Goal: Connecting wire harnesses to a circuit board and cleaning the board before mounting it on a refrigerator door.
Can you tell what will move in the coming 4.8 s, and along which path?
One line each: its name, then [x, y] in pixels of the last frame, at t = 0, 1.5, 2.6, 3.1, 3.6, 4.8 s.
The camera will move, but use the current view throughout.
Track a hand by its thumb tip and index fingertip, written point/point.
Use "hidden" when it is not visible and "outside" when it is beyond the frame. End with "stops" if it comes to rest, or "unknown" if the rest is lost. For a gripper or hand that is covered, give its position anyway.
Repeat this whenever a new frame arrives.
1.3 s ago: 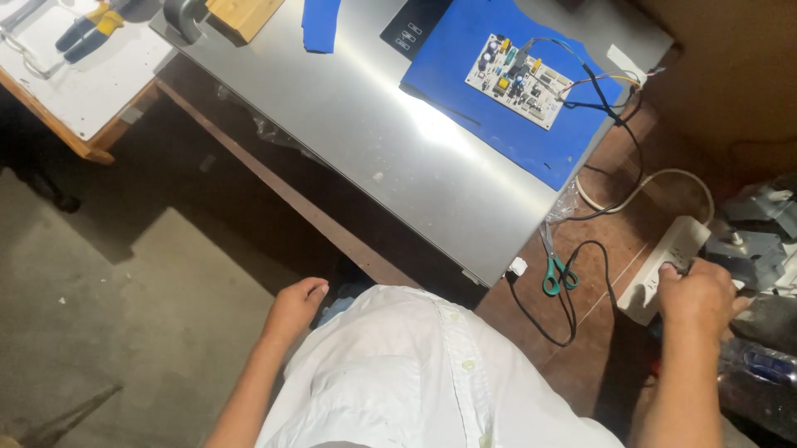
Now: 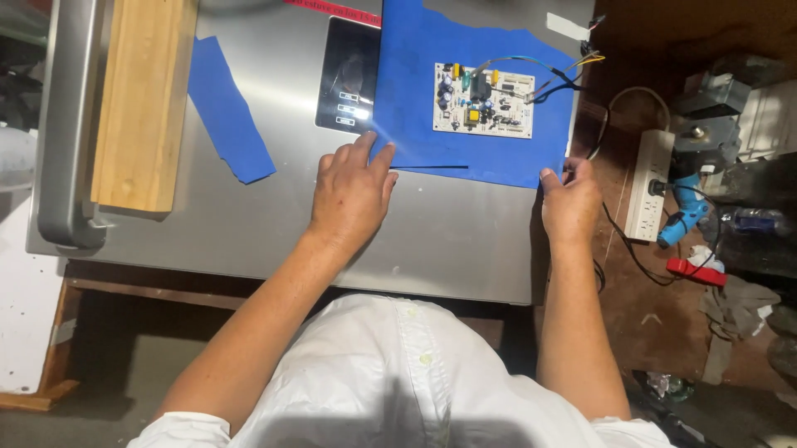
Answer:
left hand: [393, 176]/[391, 147] [382, 160]/[348, 104] [397, 56]/[375, 9] [379, 187]/[351, 118] [383, 140]/[347, 79] [373, 172]/[342, 110]
right hand: [545, 172]/[562, 166] [539, 190]/[564, 179] stops

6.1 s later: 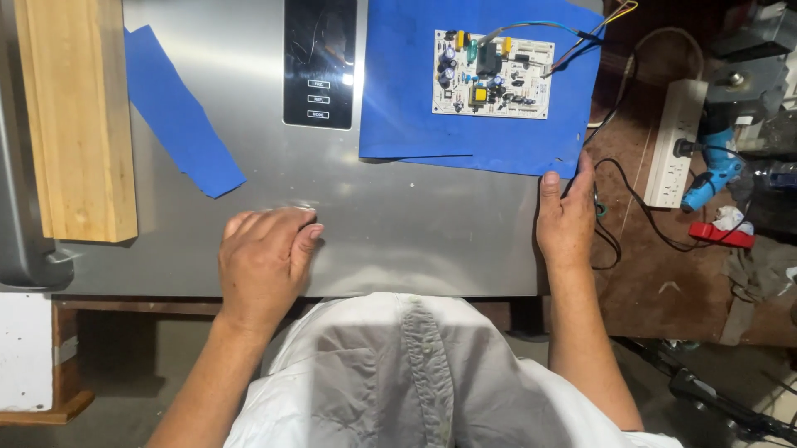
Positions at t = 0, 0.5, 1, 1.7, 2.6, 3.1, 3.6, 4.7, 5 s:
left hand: [323, 229]/[314, 215] [305, 215]/[288, 191] [306, 216]/[289, 191] [285, 197]/[275, 181] [221, 44]/[185, 19] [224, 40]/[184, 20] stops
right hand: [551, 169]/[586, 149] [545, 170]/[587, 150] [545, 168]/[586, 147] [545, 168]/[587, 148] [547, 167]/[582, 147] [580, 115]/[599, 96] [548, 66]/[555, 83] stops

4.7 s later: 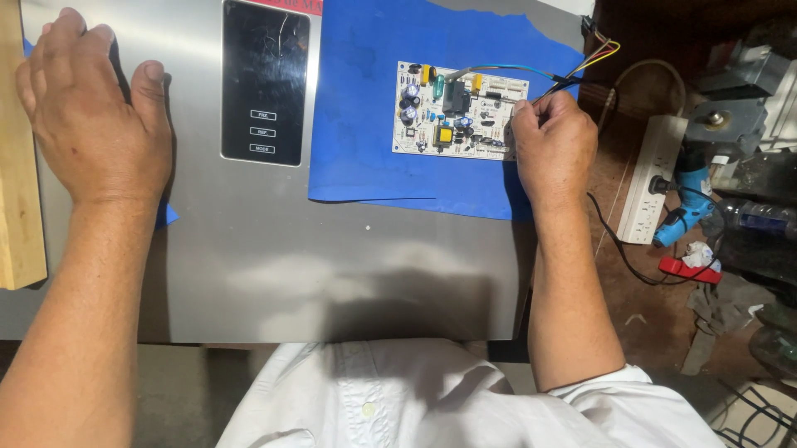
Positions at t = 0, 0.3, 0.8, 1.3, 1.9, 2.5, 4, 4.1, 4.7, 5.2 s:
right hand: [525, 104]/[532, 124] [526, 105]/[531, 124] [524, 104]/[531, 124] [523, 104]/[531, 123] [528, 118]/[530, 123] [480, 120]/[492, 94] [491, 115]/[494, 94] [485, 122]/[491, 97] [399, 173]/[410, 131] [395, 176]/[411, 129]

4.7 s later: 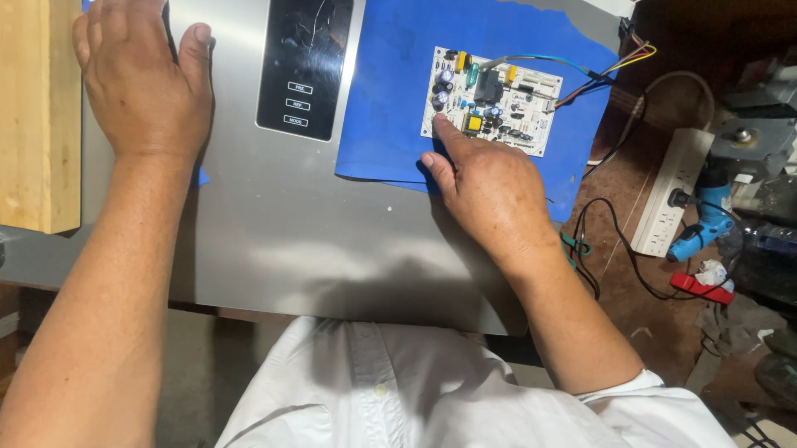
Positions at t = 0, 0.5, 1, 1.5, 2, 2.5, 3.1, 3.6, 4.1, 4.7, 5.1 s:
left hand: [202, 16]/outside [200, 16]/outside [200, 17]/outside [198, 21]/[163, 2] [192, 26]/[161, 3] [191, 25]/[158, 13] [202, 24]/[163, 16] unknown
right hand: [428, 160]/[442, 120] [424, 162]/[443, 118] [421, 162]/[443, 119] [433, 181]/[446, 148] [578, 253]/[575, 256] [528, 282]/[523, 294] [529, 275]/[527, 281] [528, 279]/[528, 293] stops

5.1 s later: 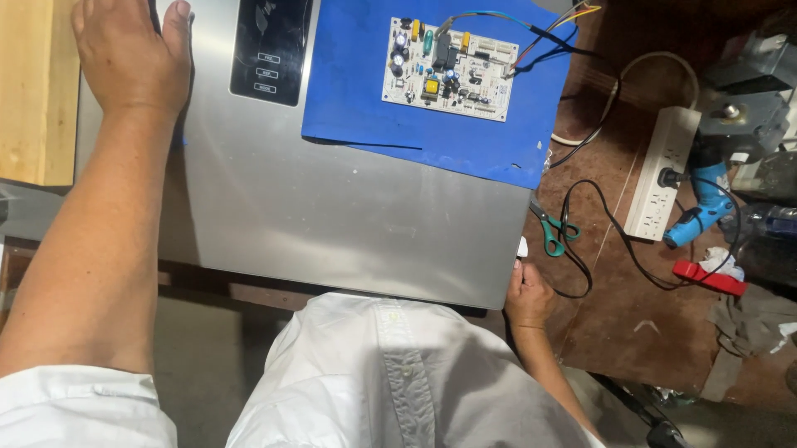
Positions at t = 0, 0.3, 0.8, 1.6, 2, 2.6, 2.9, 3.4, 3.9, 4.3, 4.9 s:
wire with gray sleeved connector: [446, 25] [446, 25] [446, 25] [446, 25] [446, 25] [450, 21] [450, 33] [450, 34] outside [454, 27] outside
left hand: [178, 4]/outside [176, 4]/outside [177, 4]/outside [182, 23]/outside [186, 25]/outside [456, 103]/[445, 45] [458, 99]/[439, 54] [434, 72]/[436, 65] [437, 65]/[444, 56] [435, 79]/[444, 53] [428, 103]/[445, 55]
right hand: [520, 264]/[520, 281] [520, 263]/[521, 281] [520, 263]/[521, 282] [523, 278]/[525, 287] [537, 275]/[529, 285] [465, 30]/outside [462, 28]/[456, 24] [471, 32]/[456, 31] outside [453, 31]/[463, 24] outside

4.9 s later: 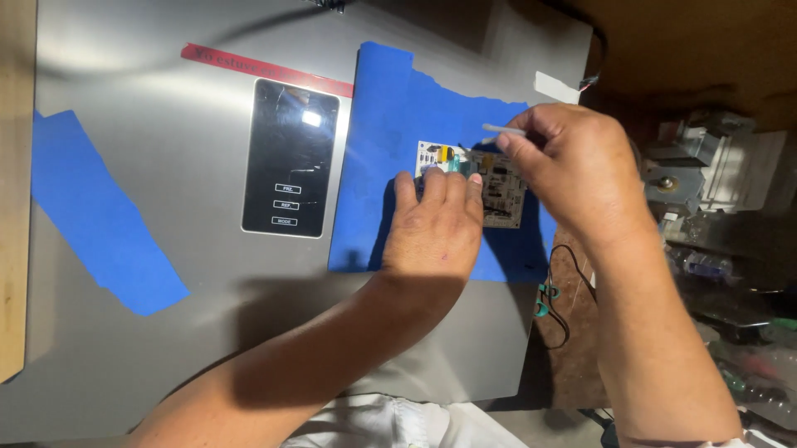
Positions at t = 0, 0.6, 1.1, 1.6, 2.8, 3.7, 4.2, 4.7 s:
wire with gray sleeved connector: [498, 128] [474, 142] [470, 143] [466, 137] [473, 152] [469, 152] [466, 149] [470, 154]
left hand: [453, 221]/[470, 178] [448, 222]/[462, 181] [446, 224]/[457, 187] [447, 225]/[461, 185] [445, 228]/[468, 177] [442, 228]/[464, 178] [453, 221]/[467, 178] [445, 292]/[444, 262]
right hand: [502, 138]/[511, 135] [474, 152]/[487, 150] [473, 149]/[487, 149] [471, 142]/[477, 140] [488, 158]/[491, 152] [486, 163]/[492, 158] [480, 158]/[484, 149] [594, 225]/[592, 215]

